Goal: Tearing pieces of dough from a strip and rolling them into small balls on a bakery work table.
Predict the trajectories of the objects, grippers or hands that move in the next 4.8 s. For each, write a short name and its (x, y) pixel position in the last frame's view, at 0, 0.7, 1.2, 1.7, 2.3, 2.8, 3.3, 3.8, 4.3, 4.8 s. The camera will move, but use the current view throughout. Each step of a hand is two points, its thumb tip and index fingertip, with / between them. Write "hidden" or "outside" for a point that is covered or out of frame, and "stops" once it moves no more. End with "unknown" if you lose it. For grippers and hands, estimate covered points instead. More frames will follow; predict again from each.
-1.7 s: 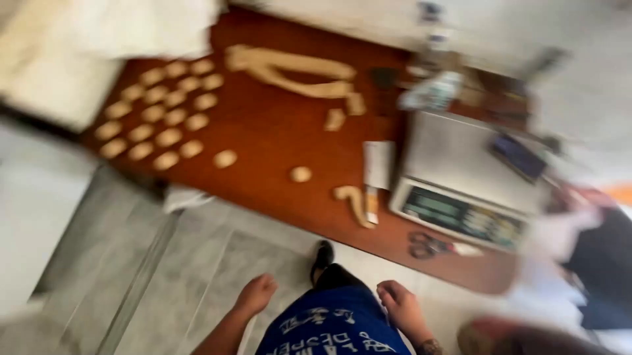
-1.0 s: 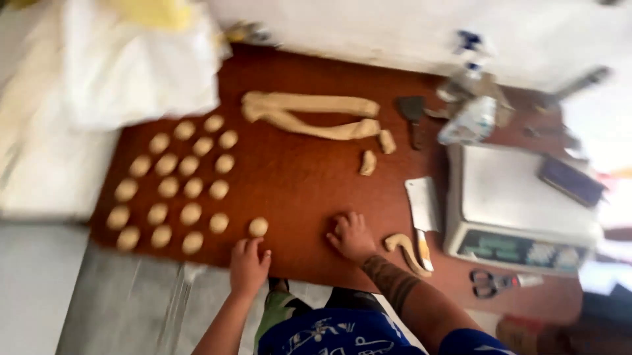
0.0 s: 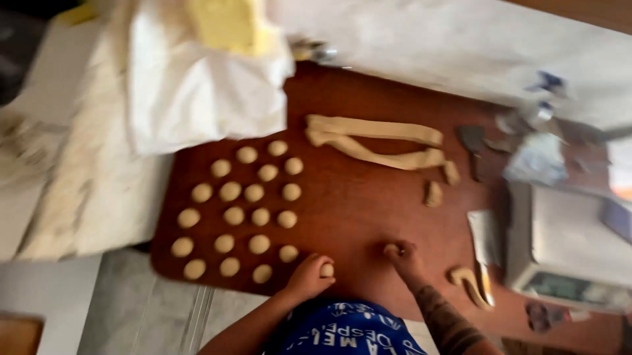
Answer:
dough ball: (326, 269) (325, 208) (317, 196) stops
dough ball: (398, 250) (310, 170) stops
small dough piece: (433, 193) (433, 193) (430, 194) (347, 252) (366, 271) (355, 276) stops
small dough piece: (450, 173) (450, 173) (450, 173) (450, 173) (396, 260) (394, 266) (393, 271) (392, 277) stops
short thin dough strip: (469, 282) (469, 282) (469, 282) (469, 282) (469, 282) (442, 273) (443, 282) (445, 294) (437, 302) (429, 309)
left hand: (332, 279)/(331, 264) (327, 217)/(327, 201) (350, 240)/(349, 224) (359, 253)/(349, 250) (375, 281)/(366, 263) (434, 289)/(432, 271) (440, 288)/(426, 276) (401, 252)/(383, 256) (408, 294)/(403, 288) (352, 277)/(364, 261)
right hand: (388, 249)/(392, 246) (343, 216)/(345, 208) (419, 201)/(433, 199) (425, 193)/(428, 183) (417, 268)/(415, 247) (448, 281)/(453, 277) (420, 295)/(422, 281) (452, 303)/(447, 297) (410, 309)/(417, 272) (433, 303)/(431, 295)

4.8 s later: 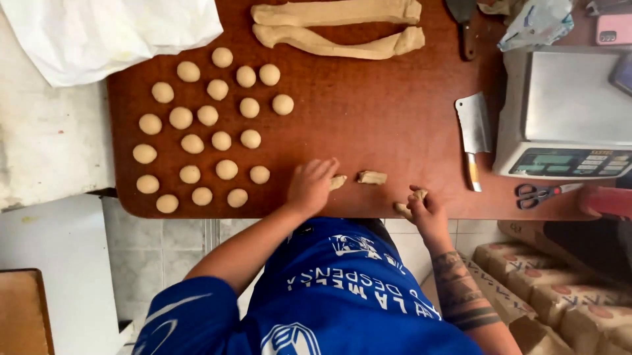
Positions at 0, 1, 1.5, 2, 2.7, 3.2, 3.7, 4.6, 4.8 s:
small dough piece: (372, 177) (372, 177) (372, 177) (368, 178) (363, 180) (365, 165) hidden hidden hidden
short thin dough strip: (410, 203) (387, 190) (434, 193) (445, 166) stops
left hand: (327, 182)/(338, 165) (402, 197)/(389, 186) (375, 162)/(362, 161) (399, 189)/(390, 172) (335, 189)/(323, 180) (326, 178)/(321, 172) (324, 183)/(320, 175) (329, 170)/(321, 173) (321, 144)/(314, 145)
right hand: (411, 195)/(410, 188) (368, 202)/(373, 197) (429, 189)/(431, 174) (453, 195)/(464, 179) (369, 181)/(372, 171) (356, 174)/(363, 166) (341, 183)/(353, 177) (349, 174)/(357, 169) (359, 160)/(370, 157)

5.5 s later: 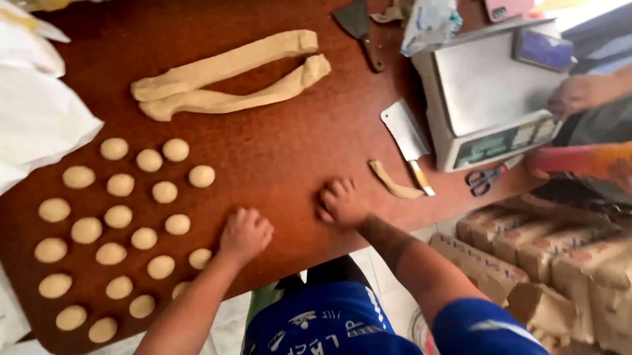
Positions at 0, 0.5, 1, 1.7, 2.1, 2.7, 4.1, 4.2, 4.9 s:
left hand: (268, 227)/(260, 229) (280, 221)/(271, 221) (271, 232)/(262, 231) (269, 218)/(260, 221) (258, 203)/(250, 205) (263, 229)/(262, 226) (251, 213)/(245, 214) (264, 204)/(261, 204) (270, 219)/(262, 223)
right hand: (318, 210)/(323, 196) (289, 221)/(301, 205) (319, 219)/(325, 207) (317, 216)/(324, 201) (317, 210)/(319, 192) (304, 222)/(306, 209) (316, 216)/(317, 200) (303, 195)/(307, 178) (301, 199)/(313, 187)

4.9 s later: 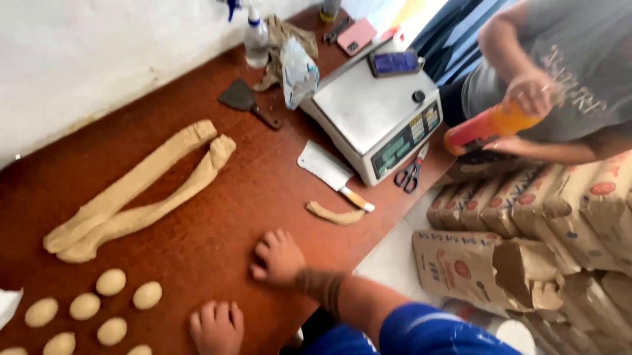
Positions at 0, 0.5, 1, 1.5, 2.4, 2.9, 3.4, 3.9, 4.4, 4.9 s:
left hand: (232, 302)/(226, 309) (217, 301)/(212, 306) (216, 294)/(214, 300) (234, 307)/(227, 312) (221, 295)/(215, 300) (223, 311)/(218, 319) (194, 304)/(191, 312) (217, 323)/(212, 333) (191, 312)/(187, 321) (221, 350)/(204, 341)
right hand: (252, 268)/(260, 252) (266, 279)/(274, 265) (254, 263)/(261, 246) (267, 288)/(272, 276) (255, 247)/(265, 233) (268, 275)/(268, 264) (260, 249)/(264, 236) (270, 279)/(270, 267) (263, 249)/(270, 235) (277, 262)/(264, 243)

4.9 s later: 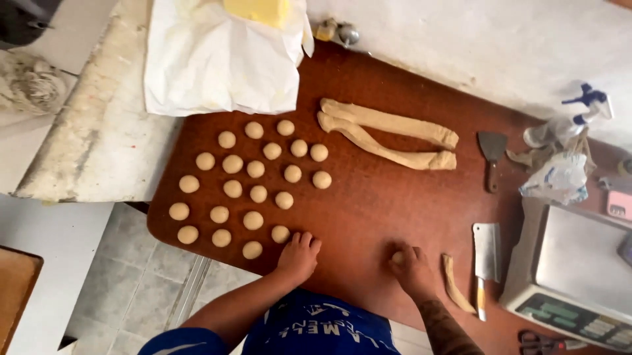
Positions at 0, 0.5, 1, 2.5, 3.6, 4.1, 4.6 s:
small dough piece: (398, 258) (343, 170) stops
long dough strip: (383, 151) (383, 151) (383, 155) (441, 219) (434, 299) (430, 304) (394, 305)
left hand: (314, 260)/(316, 245) (318, 221)/(314, 201) (300, 238)/(298, 232) (365, 238)/(371, 216) (445, 296)/(434, 283) (412, 276)/(408, 268) (407, 269)/(405, 274)
right hand: (393, 265)/(400, 245) (343, 164)/(354, 145) (443, 157)/(445, 161) (526, 244)/(519, 221) (463, 271)/(461, 249) (465, 264)/(464, 272) (515, 313)/(505, 276)

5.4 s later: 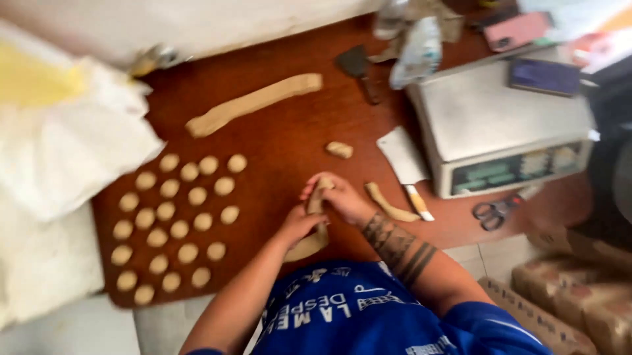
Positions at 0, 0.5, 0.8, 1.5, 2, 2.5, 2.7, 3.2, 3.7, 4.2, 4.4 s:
long dough strip: (314, 232) (301, 240) (305, 236) (289, 243) (300, 242) (306, 220) (300, 247) (305, 223) (303, 222) (293, 240) (296, 234)
left hand: (328, 216)/(326, 213) (301, 217)/(303, 219) (284, 209)/(307, 203) (318, 238)/(316, 240) (297, 221)/(304, 216) (320, 232)/(315, 234) (300, 224)/(299, 229) (319, 240)/(303, 212) (317, 229)/(311, 243) (297, 221)/(300, 223) (293, 213)/(285, 197)
right hand: (317, 197)/(306, 181) (279, 228)/(282, 209) (300, 231)/(308, 205) (302, 202)/(304, 206) (300, 259)/(301, 225) (302, 213)/(298, 194) (297, 227)/(296, 225) (300, 233)/(300, 211) (305, 199)/(293, 192) (319, 152)/(335, 131) (291, 244)/(298, 217)

